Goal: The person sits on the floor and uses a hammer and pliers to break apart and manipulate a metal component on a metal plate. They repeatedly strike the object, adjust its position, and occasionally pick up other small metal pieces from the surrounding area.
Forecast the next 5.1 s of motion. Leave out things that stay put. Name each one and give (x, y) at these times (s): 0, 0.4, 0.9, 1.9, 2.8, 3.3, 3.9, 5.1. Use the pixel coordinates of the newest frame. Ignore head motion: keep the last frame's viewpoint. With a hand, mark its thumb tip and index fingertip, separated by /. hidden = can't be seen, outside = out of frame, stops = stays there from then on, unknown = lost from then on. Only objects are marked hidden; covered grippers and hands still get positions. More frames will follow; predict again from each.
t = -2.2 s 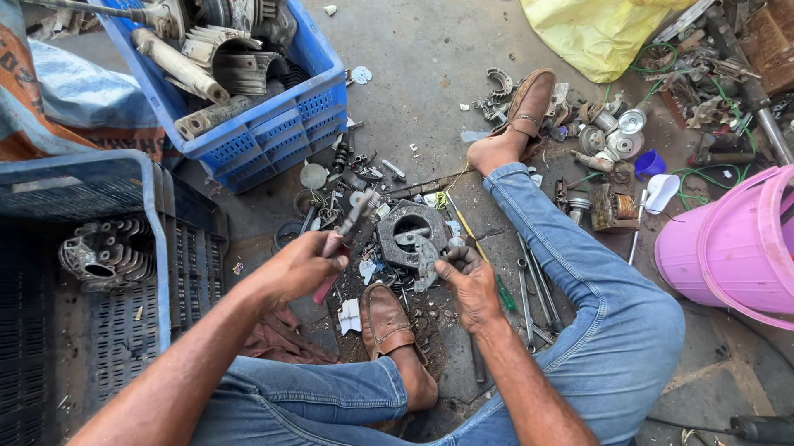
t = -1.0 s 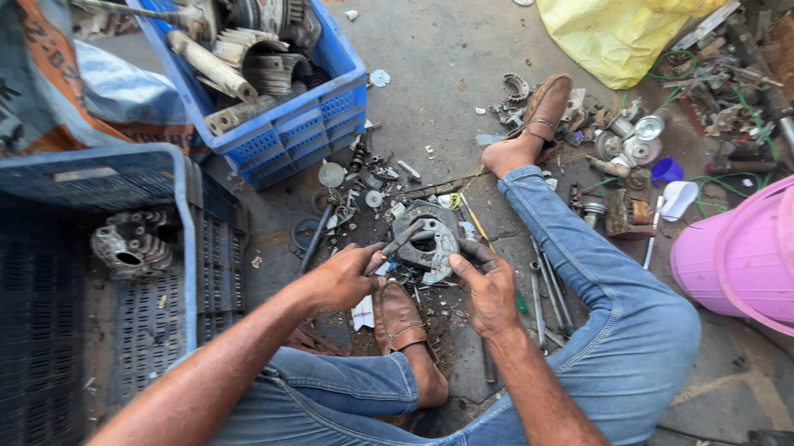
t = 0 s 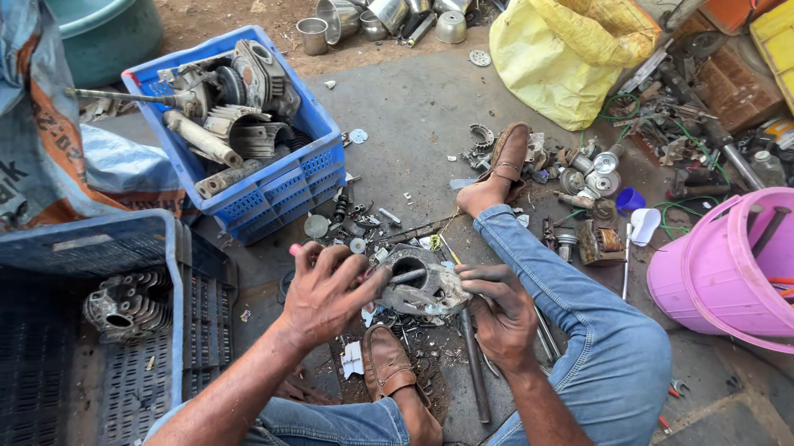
red-handled pliers: (367, 287) (367, 275) (390, 302) (394, 302) (356, 315) (361, 314) (368, 314) (367, 322)
curved grey metal piece (brake shoe): (434, 292) (421, 286) (450, 269) (443, 252) (376, 278) (375, 277) (383, 279) (382, 280)
metal-handled hammer: (473, 353) (473, 353) (473, 353) (473, 353) (468, 341) (458, 329) (411, 307) (413, 301)
left hand: (369, 292)/(388, 269) (360, 294)/(383, 257) (376, 330)/(391, 271) (390, 321)/(388, 306) (367, 335)/(349, 329) (377, 330)/(354, 332) (369, 329)/(363, 331) (368, 333)/(366, 335)
right hand: (465, 292)/(464, 287) (460, 291)/(457, 276) (465, 274)/(465, 255) (450, 267)/(451, 253) (447, 339)/(471, 319) (444, 319)/(449, 320) (409, 304)/(425, 303) (419, 289)/(428, 299)

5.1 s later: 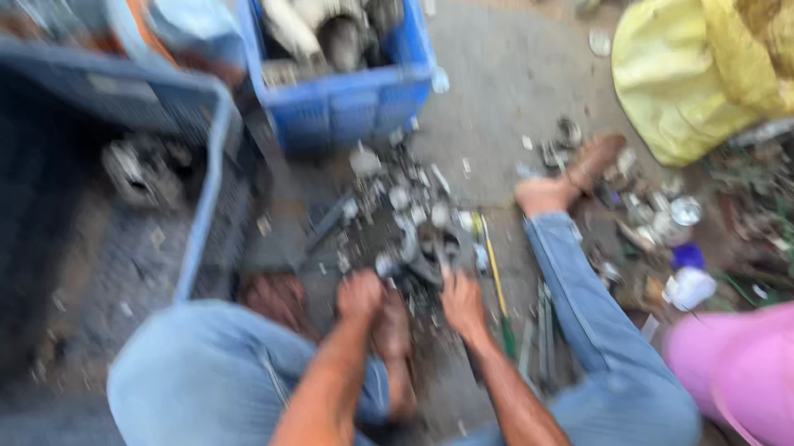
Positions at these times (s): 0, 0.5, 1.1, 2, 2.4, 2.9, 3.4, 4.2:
metal-handled hammer: (452, 285) (451, 288) (442, 282) (502, 266) (469, 292) (434, 308) (451, 310) (493, 272)
left hand: (375, 287)/(371, 287) (378, 284)/(372, 281) (374, 262)/(372, 264) (371, 289)/(368, 290) (374, 278)/(372, 279) (373, 287)/(372, 286) (371, 275)/(369, 273) (368, 279)/(367, 279)
right hand: (447, 268)/(450, 279) (448, 273)/(455, 283) (438, 260)/(440, 268) (487, 284)/(478, 274) (469, 286)/(464, 302) (426, 296)/(434, 305) (445, 293)/(452, 305) (483, 284)/(482, 288)

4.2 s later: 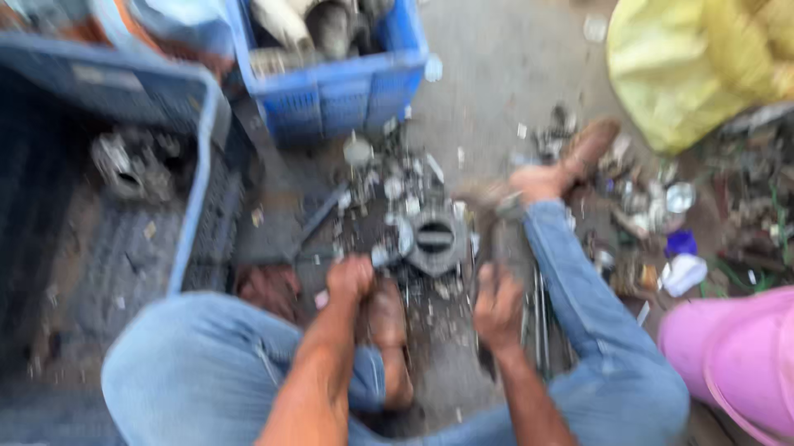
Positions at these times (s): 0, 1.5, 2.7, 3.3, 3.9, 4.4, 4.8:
curved grey metal piece (brake shoe): (403, 237) (397, 244) (406, 243) (413, 254) (404, 238) stops
metal-handled hammer: (494, 258) (437, 284) (475, 301) (466, 315) (466, 315) (467, 313) (481, 300)
left hand: (365, 268)/(365, 268) (360, 262)/(360, 264) (364, 266)/(363, 267) (363, 282)/(359, 274) (370, 289)/(362, 284) stops
right hand: (484, 270)/(482, 274) (435, 269)/(441, 279) (462, 272)/(480, 265) (415, 239)/(418, 233) (411, 226)/(425, 219) (458, 304)/(476, 311) (469, 282)/(470, 284)

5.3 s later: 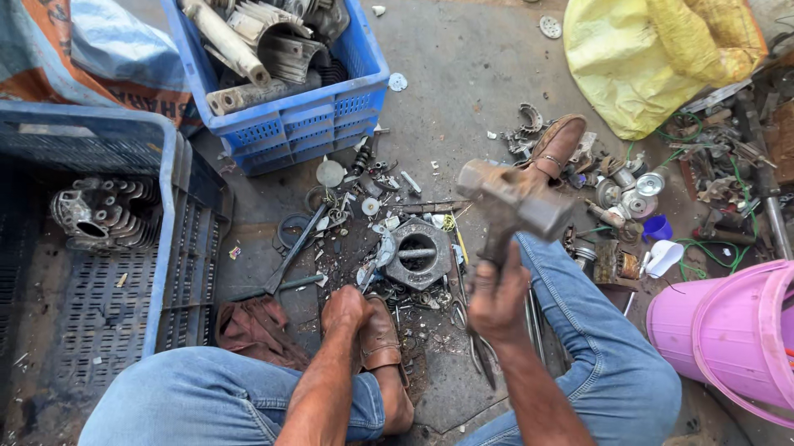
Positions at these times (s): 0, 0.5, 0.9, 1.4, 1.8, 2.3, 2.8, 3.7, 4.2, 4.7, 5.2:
metal-handled hammer: (496, 248) (490, 253) (431, 296) (436, 282) (501, 240) (488, 265) (438, 299) (437, 303) (488, 273) (487, 263) (469, 279)
right hand: (476, 266)/(470, 263) (486, 265)/(489, 255) (425, 279)/(432, 288) (429, 267)/(438, 286) (485, 271)/(493, 254) (487, 275)/(486, 282) (436, 292)/(447, 289) (435, 308)/(444, 292) (459, 286)/(461, 288) (480, 277)/(479, 278) (465, 274)/(469, 290)

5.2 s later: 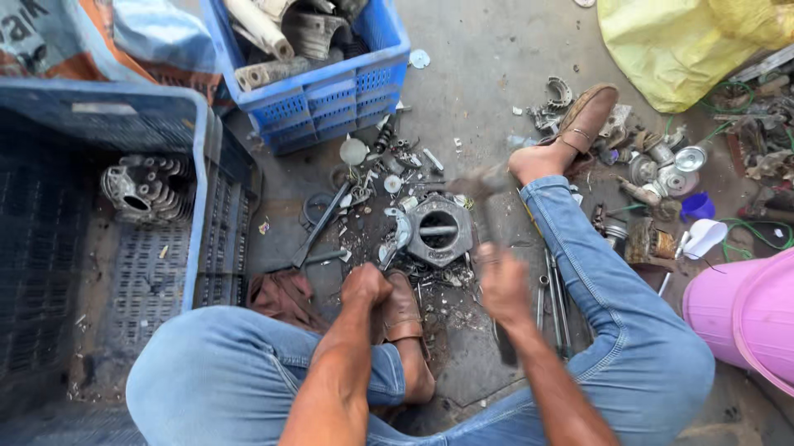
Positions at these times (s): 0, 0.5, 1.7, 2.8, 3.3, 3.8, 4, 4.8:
metal-handled hammer: (489, 254) (465, 272) hidden hidden hidden (454, 258) (476, 272) (500, 248)
right hand: (485, 249)/(489, 267) (455, 263)/(466, 278) unknown

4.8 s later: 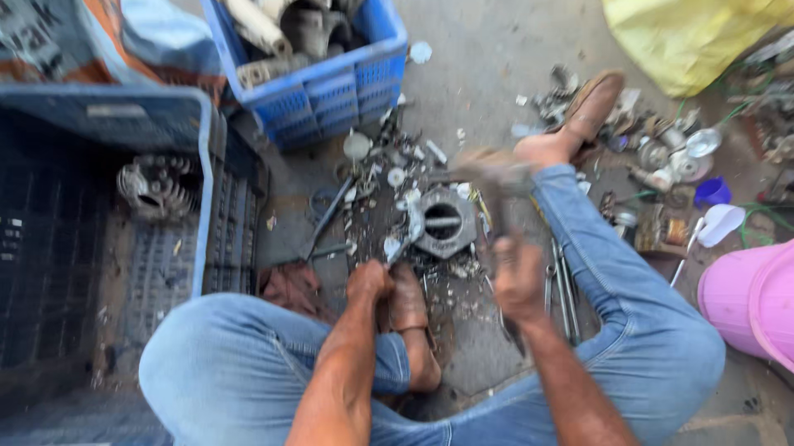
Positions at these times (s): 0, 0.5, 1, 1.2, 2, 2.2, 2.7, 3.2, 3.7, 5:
red-handled pliers: (391, 260) (392, 261) (388, 259) (391, 257) (453, 236) (445, 239) (469, 259) (472, 235) (458, 233) (388, 252)
curved grey metal piece (brake shoe): (414, 222) (415, 224) (412, 219) (417, 221) (510, 204) (534, 190) (538, 194) (531, 191) (511, 197) (414, 240)
metal-handled hammer: (500, 239) (472, 258) (472, 266) (514, 260) (528, 303) (528, 303) (528, 303) (528, 303) (528, 303) (520, 302)
left hand: (389, 270)/(379, 273) (389, 278)/(379, 274) (387, 274)/(381, 270) (391, 273)/(380, 275) (438, 254)/(445, 239) (441, 258)/(444, 252) (463, 281)/(469, 260) (462, 264)/(465, 256) (447, 255)/(447, 244) (387, 259)/(378, 263)
right hand: (502, 247)/(495, 258) (469, 255)/(474, 269) (473, 259)/(474, 270) (507, 256)/(515, 269) (521, 207)/(527, 194) (535, 208)/(541, 191) (565, 215)/(555, 198) (546, 203)/(558, 182) (526, 196)/(522, 179) (509, 264)/(546, 264)

